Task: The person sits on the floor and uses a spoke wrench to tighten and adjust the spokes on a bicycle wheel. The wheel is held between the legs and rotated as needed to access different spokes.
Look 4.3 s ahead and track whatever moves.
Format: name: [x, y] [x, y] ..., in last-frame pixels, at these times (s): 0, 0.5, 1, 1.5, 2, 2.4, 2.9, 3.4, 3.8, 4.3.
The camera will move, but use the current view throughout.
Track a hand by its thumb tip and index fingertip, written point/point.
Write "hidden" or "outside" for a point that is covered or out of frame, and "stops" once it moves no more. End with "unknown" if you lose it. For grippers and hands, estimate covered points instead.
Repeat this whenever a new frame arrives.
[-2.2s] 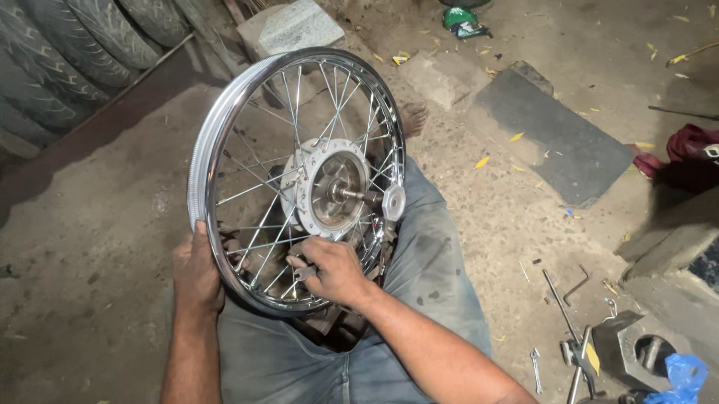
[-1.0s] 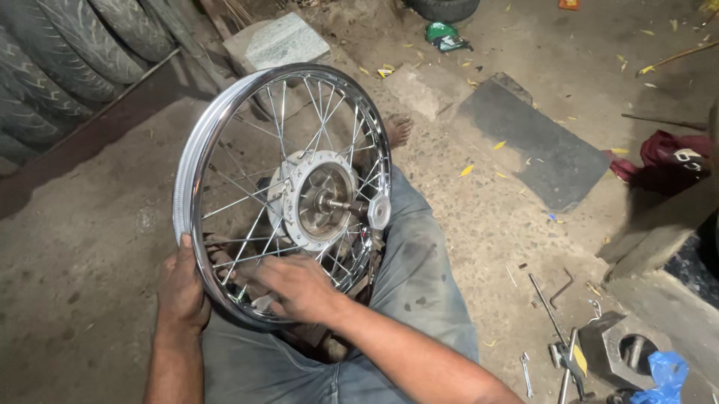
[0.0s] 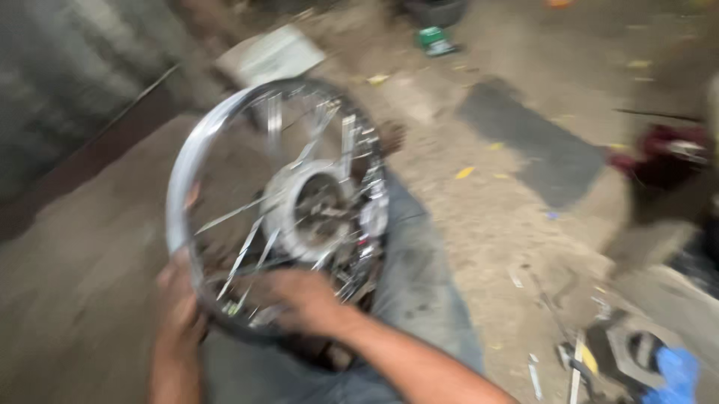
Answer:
chrome spoked wheel: [285, 209] [290, 211] [294, 216] [283, 215] [285, 229] [290, 227] [283, 224] [281, 227] [282, 226] [287, 229]
small metal spoke wrench: [274, 293] [303, 286] [246, 324] [274, 312] [297, 288] [223, 308] [275, 292] [273, 302] [291, 286] [295, 284]
left hand: [183, 243]/[210, 236] [188, 260]/[202, 244] [187, 256]/[219, 250] [179, 261]/[207, 252] [179, 254]/[215, 247] [176, 254]/[222, 249] [173, 255]/[217, 253] [170, 254]/[215, 254] [171, 254]/[200, 253] [181, 254]/[217, 256]
right hand: [276, 304]/[261, 281] [293, 277]/[289, 266] [251, 305]/[230, 285] [254, 301]/[261, 277] [279, 272]/[284, 264] [226, 304]/[217, 288] [251, 289]/[254, 269] [258, 297]/[253, 279] [285, 279]/[278, 271] [280, 274]/[280, 268]

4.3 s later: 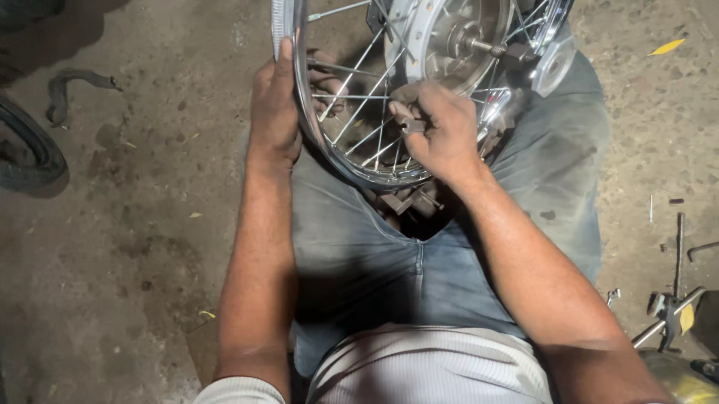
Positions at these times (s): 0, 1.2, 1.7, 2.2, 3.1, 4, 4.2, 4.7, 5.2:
chrome spoked wheel: [424, 39] [426, 41] [429, 44] [426, 45] [460, 17] [448, 38] [447, 29] outside [457, 9]
small metal spoke wrench: [412, 125] [376, 153] [352, 165] [350, 167] [406, 135] [402, 144] [387, 156] [351, 140] [394, 154]
left hand: [281, 41]/[325, 57] [277, 38]/[331, 50] [283, 38]/[335, 51] [281, 39]/[334, 51] [308, 48]/[348, 47] [269, 35]/[304, 35] [288, 42]/[333, 45] [311, 19]/[362, 33] [281, 22]/[322, 29]
right hand: [397, 106]/[399, 97] [362, 133]/[360, 118] [364, 144]/[347, 133] [353, 144]/[344, 136] [392, 121]/[397, 111] [382, 123]/[392, 118] [378, 139]/[371, 125] [363, 128]/[361, 123] [389, 156]/[396, 127]

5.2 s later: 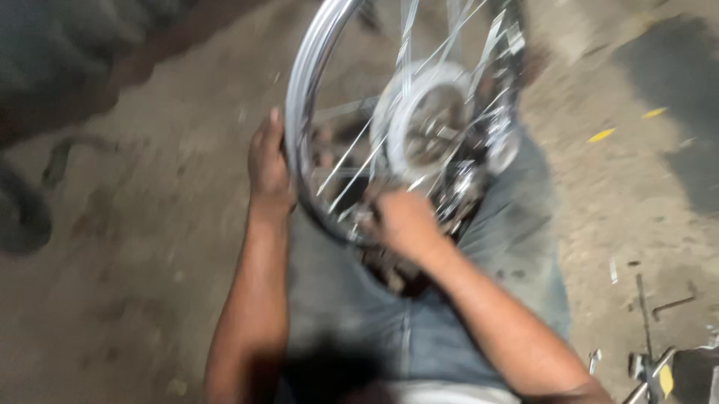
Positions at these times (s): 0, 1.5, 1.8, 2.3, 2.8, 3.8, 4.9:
chrome spoked wheel: [409, 112] [412, 126] [415, 117] [414, 120] [411, 121] [397, 118] [395, 124]
small metal spoke wrench: [366, 220] [366, 191] [327, 176] [362, 194] [349, 203] [369, 182] [377, 179]
left hand: [274, 119]/[305, 123] [299, 143]/[309, 131] [304, 145]/[316, 128] [287, 126]/[328, 128] [284, 131]/[322, 131] [284, 132]/[314, 122] [283, 134]/[313, 144]
right hand: [362, 222]/[367, 197] [364, 200]/[357, 171] [333, 165]/[318, 148] [343, 183]/[344, 168] [336, 189]/[337, 174] [346, 175]/[349, 165] [358, 174]/[361, 168]

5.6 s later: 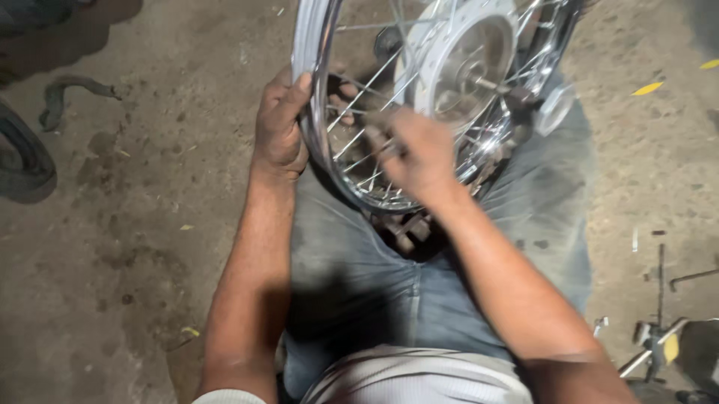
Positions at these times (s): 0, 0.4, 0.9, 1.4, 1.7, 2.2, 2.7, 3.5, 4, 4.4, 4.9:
chrome spoked wheel: [440, 62] [456, 36] [466, 45] [436, 61] [435, 70] [432, 77] [425, 78] [425, 84] [424, 85] [423, 87] [429, 85]
small metal spoke wrench: [393, 147] [397, 145] [403, 142] [408, 140] [416, 134] [340, 170] [385, 157] [344, 185] [344, 189] [389, 159] [347, 190]
left hand: [304, 77]/[330, 57] [317, 54]/[346, 55] [324, 72]/[351, 60] [306, 81]/[325, 66] [304, 88]/[318, 56] [304, 85]/[324, 58] [298, 71]/[319, 70] [293, 72]/[332, 78] [292, 77]/[331, 82] stops
right hand: [380, 148]/[369, 118] [352, 125]/[342, 109] [363, 148]/[356, 139] [391, 131]/[395, 119] [395, 121]/[400, 112] [345, 164]/[333, 140] [366, 144]/[369, 133] [352, 173]/[339, 162] [350, 173]/[344, 169] [384, 164]/[376, 150] [351, 171]/[347, 167]

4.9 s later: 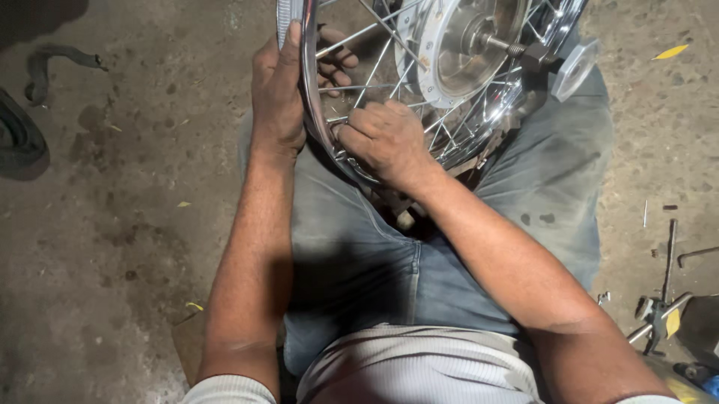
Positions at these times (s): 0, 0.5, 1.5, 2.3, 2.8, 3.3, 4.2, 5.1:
chrome spoked wheel: [436, 39] [432, 40] [425, 29] [417, 32] [421, 31] [427, 31] [416, 32] [431, 28]
small metal spoke wrench: [345, 157] [371, 136] [330, 136] [363, 125] [328, 124] [329, 119] [348, 143] [326, 113]
left hand: [287, 26]/[333, 36] [282, 23]/[329, 33] [284, 21]/[327, 24] [284, 42]/outside [286, 39]/[323, 4] [286, 32]/[325, 11] [272, 23]/[315, 16] [278, 22]/[341, 28]
right hand: [349, 137]/[345, 132] [359, 116]/[351, 98] [341, 123]/[330, 110] [345, 111]/[341, 80] [327, 107]/[327, 80] [338, 111]/[324, 84] [361, 143]/[342, 124] [340, 103]/[332, 93]

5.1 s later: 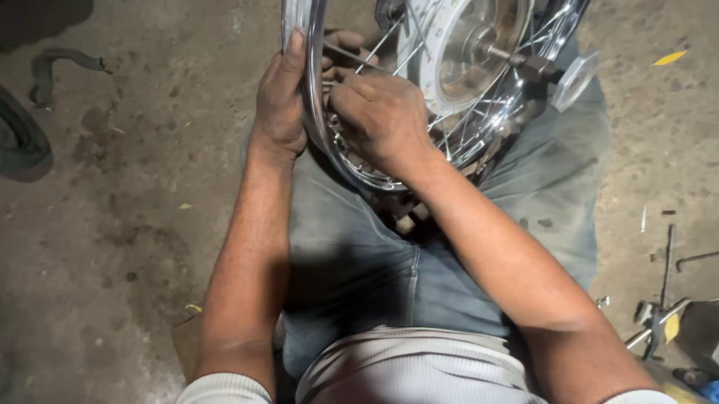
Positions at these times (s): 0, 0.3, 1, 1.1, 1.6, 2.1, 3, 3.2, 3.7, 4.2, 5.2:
chrome spoked wheel: [438, 43] [429, 41] [431, 47] [431, 47] [437, 54] [429, 46] [432, 46] [440, 48] [439, 50] [451, 51] [449, 56]
small metal spoke wrench: [335, 121] [394, 128] [377, 148] [382, 141] [360, 149] [377, 135] [387, 130] [392, 129] [396, 129] [412, 119] [358, 157]
left hand: [292, 34]/[351, 41] [286, 34]/[344, 40] [287, 35]/[348, 43] [283, 38]/[347, 42] [288, 61]/[343, 14] [298, 48]/[333, 36] [294, 40]/[335, 34] [301, 56]/[335, 16] [301, 32]/[355, 50] [315, 63]/[352, 35] [319, 56]/[350, 40]
right hand: [348, 112]/[341, 102] [361, 118]/[367, 102] [371, 140]/[365, 123] [375, 147]/[375, 124] [363, 159]/[352, 132] [360, 134]/[359, 109] [362, 124]/[366, 105] [369, 118]/[375, 105] [375, 116]/[378, 106] [388, 102]/[391, 80] [362, 146]/[346, 120]

